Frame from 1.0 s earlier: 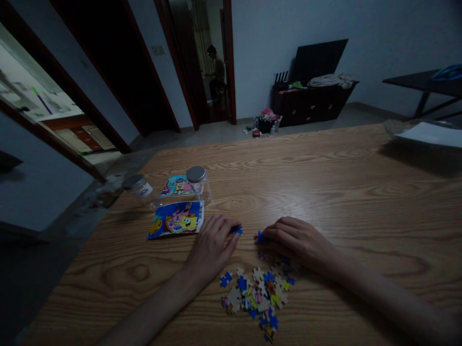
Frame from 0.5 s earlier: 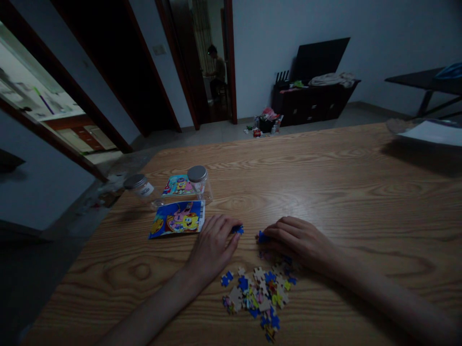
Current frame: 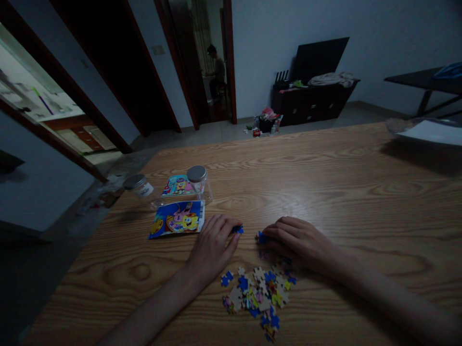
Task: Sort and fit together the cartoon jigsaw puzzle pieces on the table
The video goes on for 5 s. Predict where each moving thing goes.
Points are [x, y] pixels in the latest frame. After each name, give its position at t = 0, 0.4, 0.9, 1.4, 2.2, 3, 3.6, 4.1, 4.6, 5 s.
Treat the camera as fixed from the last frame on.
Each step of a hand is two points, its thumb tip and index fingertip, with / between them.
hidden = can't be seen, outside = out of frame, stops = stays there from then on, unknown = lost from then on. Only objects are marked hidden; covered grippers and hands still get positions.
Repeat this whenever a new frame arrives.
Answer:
blue puzzle piece: [261, 236] [263, 240] [261, 253] stops
left hand: [237, 234]/[242, 228] [250, 245]/[251, 234] [257, 253]/[261, 245] [261, 252]/[258, 246] [256, 245]/[258, 248] [260, 255]/[259, 254] [261, 255]/[257, 255] [260, 256]/[256, 257] [257, 249]/[258, 259] [256, 248]/[254, 261]
right hand: [268, 245]/[263, 237] [272, 249]/[267, 239] [267, 263]/[260, 251] [266, 264]/[264, 251] [268, 259]/[262, 248] stops

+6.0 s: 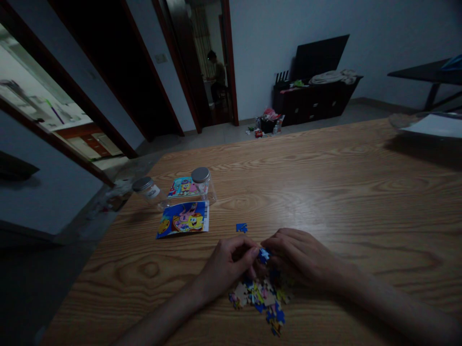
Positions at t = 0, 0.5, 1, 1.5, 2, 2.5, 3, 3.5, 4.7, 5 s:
blue puzzle piece: [264, 255] [270, 233] stops
pink and dark patterned puzzle piece: hidden hidden hidden hidden [283, 266] [293, 236] stops
light blue puzzle piece: hidden hidden hidden hidden hidden hidden hidden [307, 261] [309, 240] [309, 240]
left hand: [262, 250]/[261, 259] [253, 244]/[253, 253] [253, 253]/[251, 253] [263, 277]/[276, 270] [270, 296]/[273, 298] [254, 251]/[256, 254] [255, 256]/[263, 254] [278, 301]/[294, 285] [278, 298]/[284, 293] [278, 301]/[282, 300]
right hand: [273, 258]/[265, 251] [279, 237]/[272, 233] [278, 236]/[270, 231] [300, 267]/[283, 253] [299, 275]/[288, 271] [300, 248]/[296, 246] [307, 280]/[301, 271] [307, 272]/[303, 264] [309, 277]/[305, 276] [307, 273]/[306, 276]

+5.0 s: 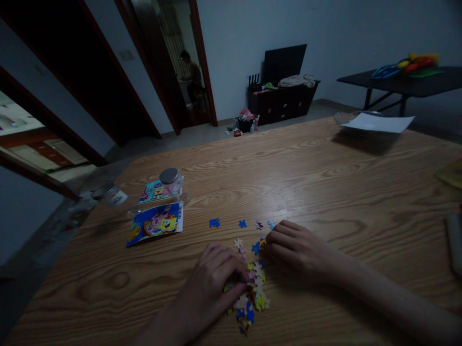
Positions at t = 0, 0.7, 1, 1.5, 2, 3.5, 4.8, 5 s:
navy and orange puzzle piece: [247, 282] [226, 237] stops
left hand: [245, 283]/[248, 281] [223, 247]/[230, 247] [221, 276]/[228, 268] [223, 281]/[226, 277] [218, 292]/[223, 283] [214, 243]/[220, 242] [227, 257]/[227, 253] [228, 265]/[227, 257]
right hand: [269, 253]/[269, 256] [267, 258]/[263, 258] [267, 233]/[266, 238] [251, 209]/[250, 212] [230, 296]/[221, 276] [244, 208]/[243, 213] [230, 252]/[232, 252] [228, 255]/[233, 254]

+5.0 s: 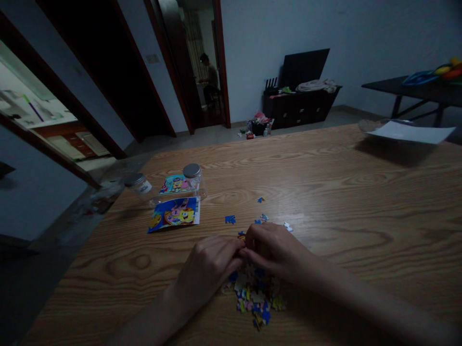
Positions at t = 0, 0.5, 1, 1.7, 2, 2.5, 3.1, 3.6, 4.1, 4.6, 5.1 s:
turquoise cartoon picture card: [178, 185] [178, 185] [178, 185] [179, 182] [179, 181] [219, 175] [259, 173] [269, 174] [322, 186] [336, 199] [335, 200]
left hand: [248, 257]/[245, 251] [242, 247]/[239, 245] [233, 237]/[234, 239] [234, 239]/[237, 241] [235, 239]/[236, 242] [235, 239]/[237, 242] [234, 238]/[237, 241] [233, 239]/[237, 241] [233, 239]/[236, 241] [233, 240]/[236, 241] [227, 233]/[230, 235]
right hand: [245, 250]/[250, 250] [248, 240]/[249, 243] [239, 201]/[234, 203] unknown

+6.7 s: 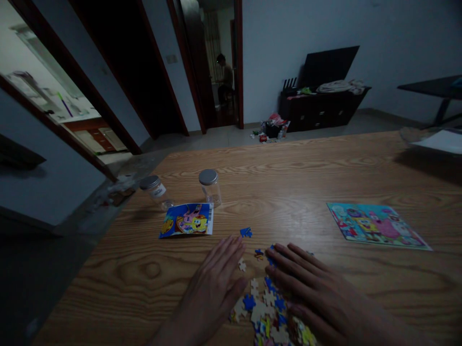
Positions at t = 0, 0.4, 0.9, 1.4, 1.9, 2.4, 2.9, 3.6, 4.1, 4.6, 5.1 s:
teal puzzle piece: hidden hidden hidden hidden [294, 253] [283, 238] stops
yellow puzzle piece: hidden hidden hidden hidden [266, 321] [255, 273] [251, 245] stops
blue puzzle piece: hidden hidden hidden hidden hidden hidden hidden [256, 313] [252, 312] [247, 294] [242, 278]
left hand: [244, 277]/[248, 248] [252, 319]/[254, 275] [257, 336]/[260, 287] [259, 325]/[257, 324] [263, 327]/[267, 323] [244, 276]/[253, 271] [242, 284]/[257, 272] [255, 319]/[268, 304] [251, 316]/[259, 312] [248, 286]/[244, 288] [238, 279]/[249, 276]
right hand: [292, 307]/[268, 270] [301, 339]/[270, 281] [290, 314]/[272, 305] [287, 344]/[277, 337] [301, 253]/[290, 249] [292, 240]/[283, 236] outside/[268, 325] [293, 325]/[277, 327] [299, 271]/[290, 270] [289, 313]/[278, 307] [288, 343]/[274, 336]

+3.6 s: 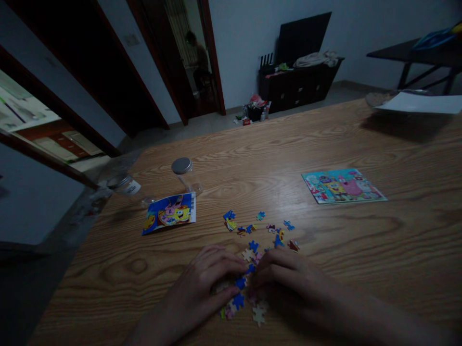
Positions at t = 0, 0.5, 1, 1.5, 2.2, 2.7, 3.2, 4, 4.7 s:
yellow puzzle piece: [231, 225] [231, 225] [231, 225] [231, 225] [231, 225] [231, 225] [231, 225] [232, 229] [232, 239]
blue puzzle piece: [240, 284] [238, 283] [232, 269] [227, 256] stops
left hand: [239, 288]/[249, 273] [236, 286]/[242, 281] [230, 262]/[227, 265] [222, 258]/[231, 253] [221, 290]/[218, 286] [215, 247]/[216, 249] [211, 246]/[221, 241] [225, 230]/[231, 230] [226, 239]/[227, 237]
right hand: [271, 286]/[257, 291] [275, 239]/[268, 240] [267, 276]/[257, 274] [266, 301]/[256, 298] [279, 230]/[277, 233] [282, 219]/[278, 225] [282, 209]/[282, 214] [278, 232]/[271, 233] [278, 231]/[266, 225]

